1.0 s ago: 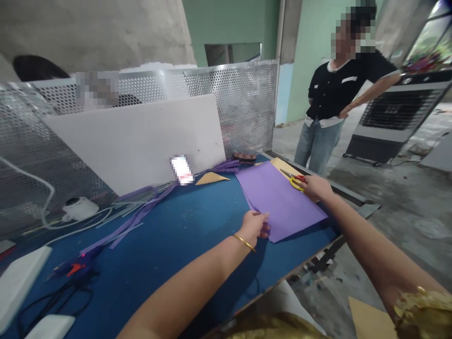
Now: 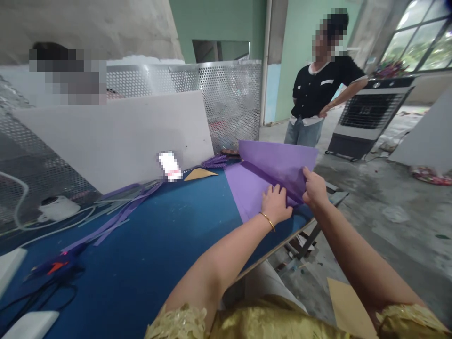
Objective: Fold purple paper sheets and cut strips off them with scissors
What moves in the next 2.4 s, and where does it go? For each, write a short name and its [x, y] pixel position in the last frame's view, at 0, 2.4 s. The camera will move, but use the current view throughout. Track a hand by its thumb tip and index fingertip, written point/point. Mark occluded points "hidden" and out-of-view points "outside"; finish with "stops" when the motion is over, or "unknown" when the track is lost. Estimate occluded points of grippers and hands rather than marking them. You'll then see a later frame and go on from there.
purple paper sheets: [275, 169] [114, 278]
left hand: [294, 207]/[287, 190] [51, 272]/[76, 275]
right hand: [302, 166]/[303, 174] [284, 171]/[290, 172]

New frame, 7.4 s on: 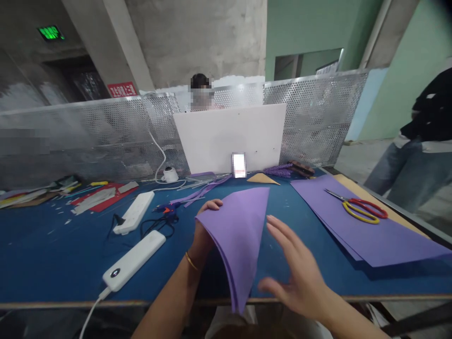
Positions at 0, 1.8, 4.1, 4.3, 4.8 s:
purple paper sheets: [239, 231] [250, 229] [249, 249] [247, 245] [252, 236]
left hand: [220, 211]/[219, 213] [240, 261]/[244, 241] [217, 187]/[213, 184] [216, 188]/[211, 186] [255, 232]/[253, 213]

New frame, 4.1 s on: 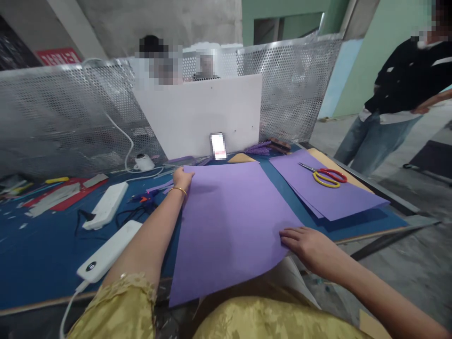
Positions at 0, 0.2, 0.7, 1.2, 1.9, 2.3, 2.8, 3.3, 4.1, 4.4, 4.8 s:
purple paper sheets: [230, 224] [228, 221] [231, 213] [227, 206] stops
left hand: [195, 170]/[191, 169] [195, 172]/[190, 171] [233, 209]/[231, 192] [194, 258]/[213, 240] [211, 251]/[213, 254] [201, 242]/[194, 248] [193, 244]/[184, 249] [187, 245]/[172, 261] [185, 251]/[196, 247] [223, 276]/[218, 241] [243, 287]/[224, 243]
right hand: [293, 245]/[281, 247] [291, 244]/[277, 241] [286, 240]/[272, 231] [281, 238]/[268, 227] [276, 232]/[277, 234] [276, 223]/[287, 231] [275, 224]/[292, 231] [280, 221]/[297, 232] [286, 225]/[283, 227] [275, 247]/[266, 228] [263, 254]/[258, 232]

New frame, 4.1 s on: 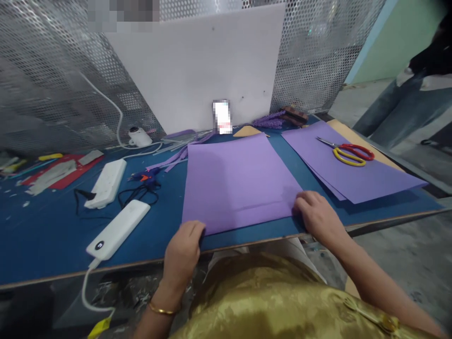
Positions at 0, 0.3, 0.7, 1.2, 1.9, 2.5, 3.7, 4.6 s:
left hand: [193, 233]/[204, 228] [234, 256]/[227, 222] [255, 267]/[233, 224] [270, 258]/[253, 218] [269, 263]/[259, 220] [235, 255]/[214, 225] [215, 260]/[192, 230] [227, 258]/[206, 228]
right hand: [301, 206]/[296, 208] [289, 228]/[278, 210] [275, 235]/[270, 213] [264, 241]/[259, 218] [291, 230]/[292, 209] [292, 231]/[291, 210] [303, 225]/[307, 205] [304, 225]/[304, 205]

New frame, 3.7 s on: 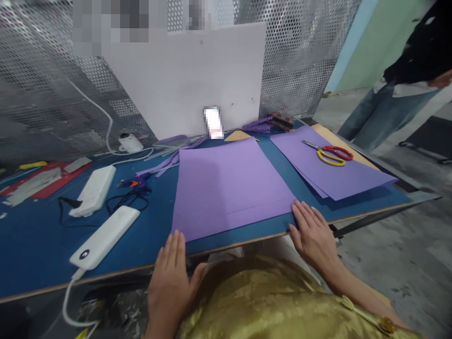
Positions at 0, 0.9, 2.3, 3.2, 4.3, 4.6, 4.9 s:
left hand: [206, 263]/[182, 234] [218, 260]/[196, 231] [208, 259]/[183, 233] [205, 260]/[184, 235] [206, 259]/[188, 233] [195, 258]/[175, 236] [242, 254]/[235, 225]
right hand: [291, 224]/[293, 204] [291, 224]/[291, 204] [280, 226]/[283, 204] [290, 224]/[289, 202] [286, 225]/[286, 203] [280, 224]/[288, 201] [234, 260]/[235, 224]

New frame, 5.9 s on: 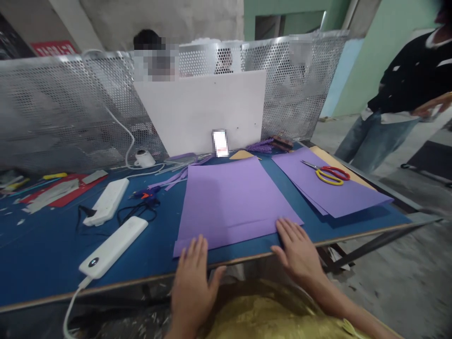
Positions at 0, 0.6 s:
left hand: [221, 268]/[207, 239] [222, 260]/[216, 236]

